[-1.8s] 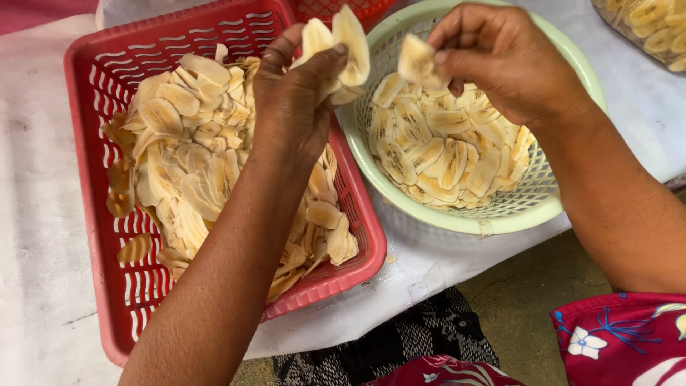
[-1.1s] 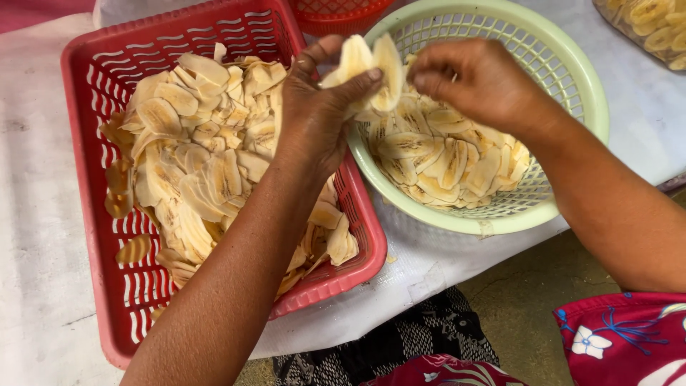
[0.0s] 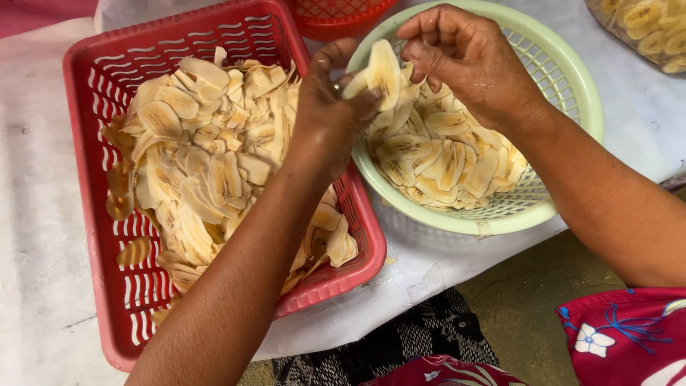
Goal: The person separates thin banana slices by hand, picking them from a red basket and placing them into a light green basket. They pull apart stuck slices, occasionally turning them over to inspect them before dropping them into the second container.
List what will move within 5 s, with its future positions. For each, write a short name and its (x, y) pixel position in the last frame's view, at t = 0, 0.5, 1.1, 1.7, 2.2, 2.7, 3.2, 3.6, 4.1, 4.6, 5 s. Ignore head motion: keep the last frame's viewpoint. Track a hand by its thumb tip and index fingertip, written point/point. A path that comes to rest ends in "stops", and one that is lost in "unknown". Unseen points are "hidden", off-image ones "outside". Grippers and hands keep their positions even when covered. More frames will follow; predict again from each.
bunch of banana slices: (377, 79) (371, 94) (359, 68) (354, 59) (309, 23) (351, 36) (377, 67) (342, 54) (400, 82) (392, 89) (421, 65)
banana slice: (384, 73) (406, 70) (401, 89) hidden hidden hidden hidden hidden hidden hidden hidden
small banana slice piece: hidden hidden hidden (400, 70) (359, 36) hidden hidden hidden hidden hidden hidden
left hand: (374, 95)/(348, 50) (380, 89)/(368, 60) (343, 75)/(332, 42) (340, 68)/(325, 38) (297, 35)/(284, 20) (338, 45)/(330, 28) (364, 46)/(367, 45) (324, 49)/(331, 37) (388, 83)/(362, 44) (372, 74)/(358, 35) (363, 68)/(357, 40)
right hand: (410, 62)/(403, 42) (425, 51)/(432, 45) (417, 93)/(415, 77) (420, 69)/(412, 56) (374, 24)/(365, 24) (392, 9)/(377, 6) (404, 47)/(402, 38) (419, 80)/(423, 80) (414, 67)/(412, 54) (409, 78)/(398, 63) (424, 59)/(429, 52)

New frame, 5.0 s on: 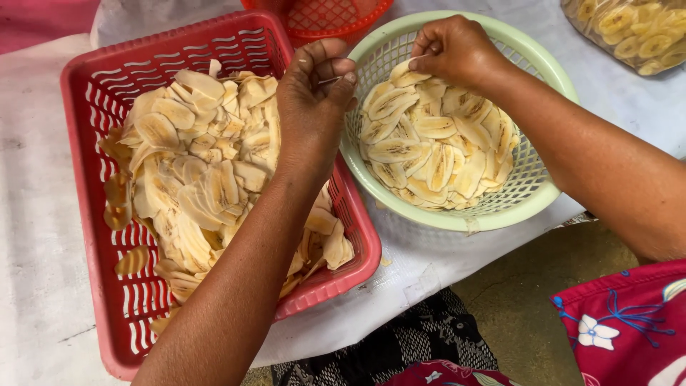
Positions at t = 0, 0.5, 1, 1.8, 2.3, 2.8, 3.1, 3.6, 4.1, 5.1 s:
bunch of banana slices: hidden hidden hidden hidden hidden (199, 242) (200, 157) (325, 95) (349, 87) (368, 93)
banana slice: hidden hidden hidden hidden hidden hidden (229, 199) (372, 102) (406, 85) hidden
left hand: (350, 77)/(343, 50) (307, 19)/(301, 21) (234, 123)/(228, 129) (161, 197)/(224, 181) (216, 241)/(285, 197) (201, 235)/(201, 253) (209, 179)/(221, 140) (355, 89)/(356, 94) (371, 84)/(371, 78) (404, 92)/(388, 84)
right hand: (410, 68)/(415, 61) (422, 70)/(423, 65) (418, 118)/(417, 96) (454, 203)/(455, 173) (457, 204)/(456, 178) (455, 210)/(456, 180) (458, 209)/(457, 183) (443, 150)/(435, 113) (447, 81)/(443, 68) (456, 85)/(445, 76)

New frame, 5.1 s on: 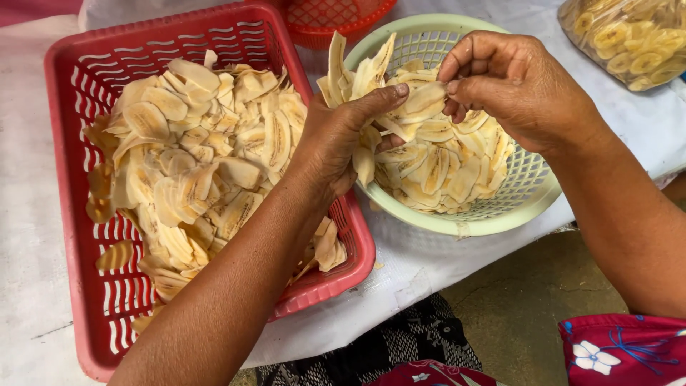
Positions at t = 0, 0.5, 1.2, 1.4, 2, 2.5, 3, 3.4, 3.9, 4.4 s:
bunch of banana slices: (362, 94) (352, 94) (342, 93) (360, 98) (336, 90) (347, 90) (370, 96) (370, 95) (338, 81) (373, 102)
banana slice: (422, 102) (412, 106) (446, 73) hidden hidden hidden hidden hidden hidden hidden
banana slice: hidden hidden (389, 107) (408, 112) (436, 115) hidden hidden hidden hidden hidden
banana slice: hidden hidden hidden hidden (378, 95) (401, 101) hidden hidden hidden hidden
left hand: (399, 96)/(384, 86) (376, 107)/(367, 95) (364, 107)/(359, 94) (382, 107)/(373, 95) (355, 99)/(345, 84) (373, 98)/(362, 87) (397, 112)/(383, 85) (405, 123)/(394, 99) (382, 105)/(364, 77) (409, 132)/(390, 100)
right hand: (453, 92)/(443, 82) (449, 101)/(452, 90) (451, 76)/(451, 76) (438, 90)/(418, 82) (451, 106)/(437, 97) (429, 105)/(424, 92) (427, 106)/(421, 99) (426, 108)/(421, 98) (430, 110)/(424, 104) (442, 77)/(426, 75)

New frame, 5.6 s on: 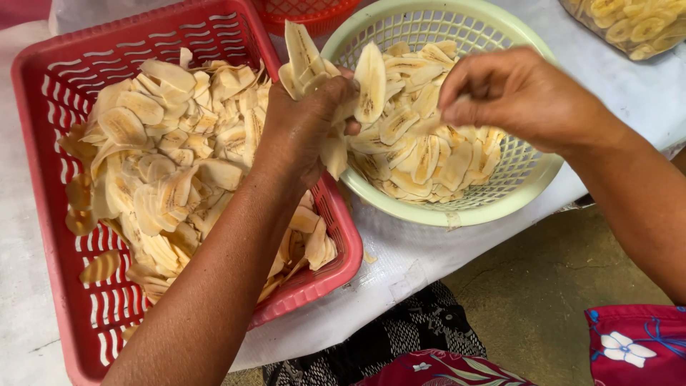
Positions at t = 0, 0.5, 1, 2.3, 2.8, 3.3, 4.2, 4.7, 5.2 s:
bunch of banana slices: (327, 86) (342, 90) (354, 99) (346, 114) (325, 96) (336, 96) (363, 97) (371, 97) (385, 100)
banana slice: (431, 120) (430, 151) (429, 156) hidden hidden hidden hidden hidden hidden
banana slice: (370, 83) (386, 97) (398, 108) hidden hidden hidden hidden hidden hidden
banana slice: hidden hidden hidden hidden hidden hidden (434, 124) (469, 127) (464, 160)
left hand: (350, 88)/(348, 75) (368, 103)/(362, 89) (380, 111)/(359, 96) (354, 84)/(369, 66) (279, 43)/(351, 23) (303, 61)/(342, 28) (399, 109)/(397, 106) (398, 123)/(398, 104) (415, 131)/(421, 110)
right hand: (448, 117)/(443, 112) (436, 145)/(441, 131) (437, 123)/(433, 114) (403, 104)/(405, 94) (394, 153)/(378, 147) (352, 150)/(353, 104) (427, 106)/(422, 101) (446, 109)/(440, 101) (442, 144)/(414, 125)

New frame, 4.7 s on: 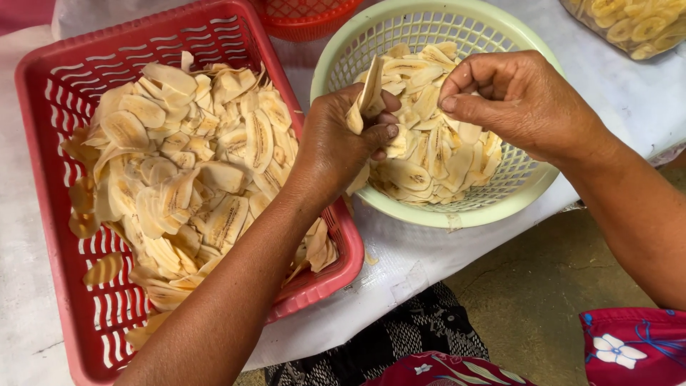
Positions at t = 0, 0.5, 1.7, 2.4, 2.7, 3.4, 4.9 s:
bunch of banana slices: (370, 99) (384, 102) (364, 95) (349, 109) (352, 109) (339, 95) (346, 105)
banana slice: (467, 129) (463, 161) hidden hidden hidden hidden hidden
left hand: (397, 124)/(397, 106) (414, 133)/(419, 112) (392, 109)/(394, 95) (284, 60)/(366, 52) (349, 64)/(371, 56) (369, 108)/(353, 33) (324, 64)/(355, 33)
right hand: (445, 111)/(438, 102) (441, 145)/(413, 127) (468, 142)/(475, 139) (388, 179)/(379, 155) (405, 134)/(400, 128) (390, 157)/(390, 127) (515, 107)/(495, 112)

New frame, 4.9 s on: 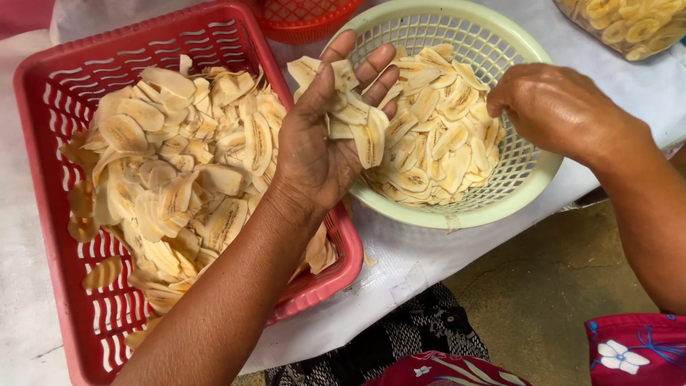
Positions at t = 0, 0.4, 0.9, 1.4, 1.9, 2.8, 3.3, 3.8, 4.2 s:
bunch of banana slices: (345, 105) (360, 108) (375, 131) (374, 131) (348, 113) (340, 118) (328, 109) (322, 83) (323, 71)
banana slice: hidden (342, 84) (385, 73) (428, 63) (400, 64) (376, 76) (380, 96) hidden hidden
left hand: (323, 64)/(354, 32) (296, 57)/(376, 28) (363, 67)/(392, 63) (391, 97)/(401, 83) (378, 94)/(378, 85) (360, 92)/(372, 87) (302, 44)/(325, 53) (329, 81)/(319, 16) (333, 66)/outside
right hand: (514, 107)/(494, 112) (410, 158)/(406, 109) (384, 112)/(379, 86) (449, 45)/(444, 31) (428, 59)/(425, 43) (398, 59)/(395, 46) (395, 71)/(363, 46) (380, 115)/(372, 81) (382, 115)/(371, 97)

